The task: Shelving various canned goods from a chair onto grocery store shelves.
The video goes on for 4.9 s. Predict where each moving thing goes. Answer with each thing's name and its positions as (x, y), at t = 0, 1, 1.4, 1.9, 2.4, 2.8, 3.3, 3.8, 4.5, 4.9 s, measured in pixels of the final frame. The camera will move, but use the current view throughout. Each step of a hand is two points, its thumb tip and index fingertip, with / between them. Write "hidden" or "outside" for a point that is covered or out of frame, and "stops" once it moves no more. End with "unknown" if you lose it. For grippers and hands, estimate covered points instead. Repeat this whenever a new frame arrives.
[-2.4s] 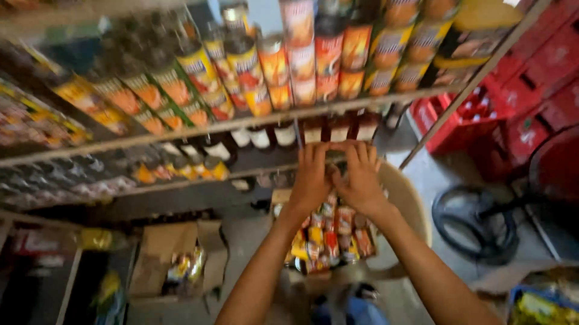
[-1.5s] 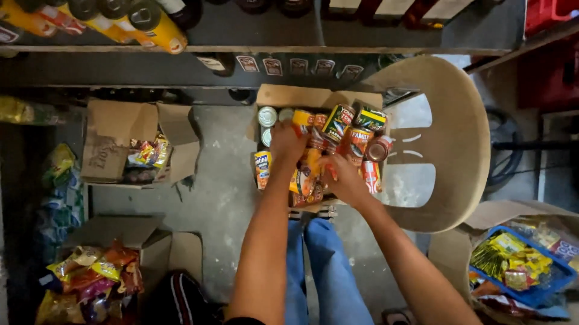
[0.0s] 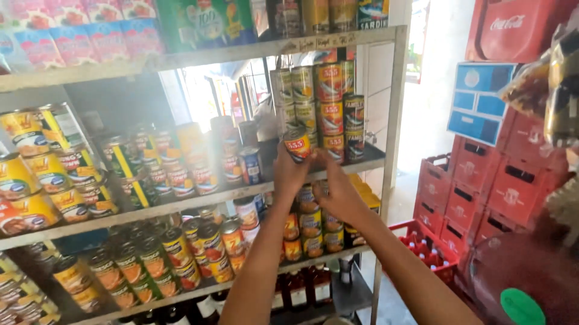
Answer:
red and yellow 555 sardine can: (297, 144) (313, 148) (319, 155) stops
left hand: (315, 153)/(295, 142) (322, 161)/(299, 147) (301, 224)/(291, 206) outside outside outside outside outside outside outside
right hand: (315, 186)/(321, 148) (330, 182)/(326, 161) (324, 236)/(323, 213) outside outside outside outside outside outside outside

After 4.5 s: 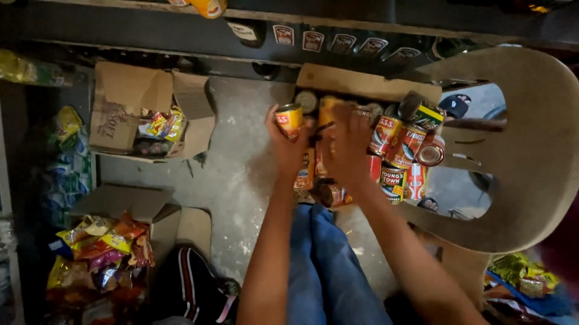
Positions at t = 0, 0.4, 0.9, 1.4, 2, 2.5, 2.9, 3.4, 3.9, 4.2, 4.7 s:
red and yellow 555 sardine can: (289, 120) (280, 143) (294, 128) (284, 190) (293, 165) (345, 176) outside hidden hidden hidden hidden
orange Argentina can: (305, 169) (303, 161) (319, 119) stops
yellow-orange can with dark stripe: (329, 111) (344, 119) stops
red and black Lucky 7 can: (335, 194) (335, 194) (335, 194) (326, 186) (314, 165) stops
orange Lucky 7 can: hidden hidden (325, 147) (337, 155) stops
left hand: (306, 123)/(277, 105) (294, 143)/(267, 124) (309, 131)/(286, 109) (289, 184)/(288, 181) (307, 165)/(290, 156) (337, 169)/(338, 156) outside unknown
right hand: (324, 139)/(331, 114) (306, 180)/(305, 140) (323, 142)/(326, 117) (319, 207)/(327, 174) (328, 175)/(327, 152) (350, 210)/(372, 161) (549, 187)/outside unknown

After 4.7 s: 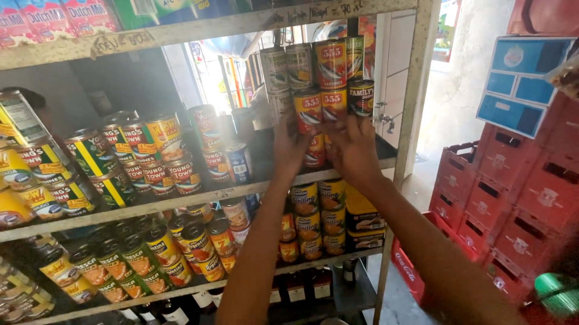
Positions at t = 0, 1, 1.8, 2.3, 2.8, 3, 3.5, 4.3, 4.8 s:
red and yellow 555 sardine can: (308, 109) hidden hidden hidden hidden hidden hidden (327, 122) (327, 122)
red and yellow 555 sardine can: outside outside outside outside outside outside outside (296, 202) (309, 74)
left hand: (315, 129)/(296, 107) outside outside outside outside outside outside (307, 218)/(294, 187) (323, 93)/(301, 75)
right hand: (338, 149)/(321, 128) outside outside outside outside outside outside (310, 243)/(315, 190) (366, 102)/(359, 80)

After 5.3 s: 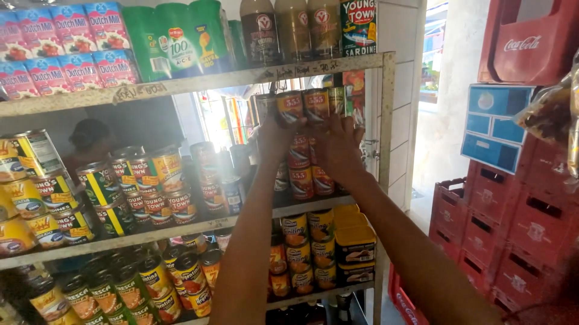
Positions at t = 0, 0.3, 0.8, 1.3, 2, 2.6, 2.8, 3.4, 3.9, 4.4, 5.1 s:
dark Young's Town sardine can: outside outside outside outside outside outside outside outside outside outside (291, 171)
left hand: (305, 121)/(281, 102) (304, 122)/(283, 113) (304, 127)/(286, 117) (302, 229)/(307, 222) outside outside outside outside outside outside (307, 178)/(288, 161)
right hand: (321, 144)/(303, 131) (320, 149)/(310, 133) (319, 158)/(307, 137) (310, 237)/(308, 229) outside outside outside outside outside outside (308, 198)/(309, 167)

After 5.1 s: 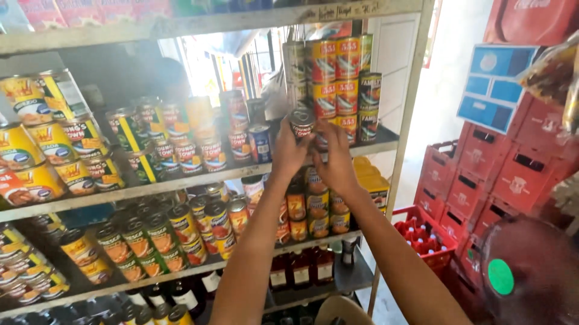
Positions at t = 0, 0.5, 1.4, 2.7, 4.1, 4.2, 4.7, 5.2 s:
left hand: (314, 134)/(295, 117) (313, 139)/(284, 120) outside/(285, 320) outside outside outside outside outside/(267, 322)
right hand: (316, 152)/(320, 120) (319, 168)/(311, 149) outside/(299, 315) outside outside outside outside outside/(282, 306)

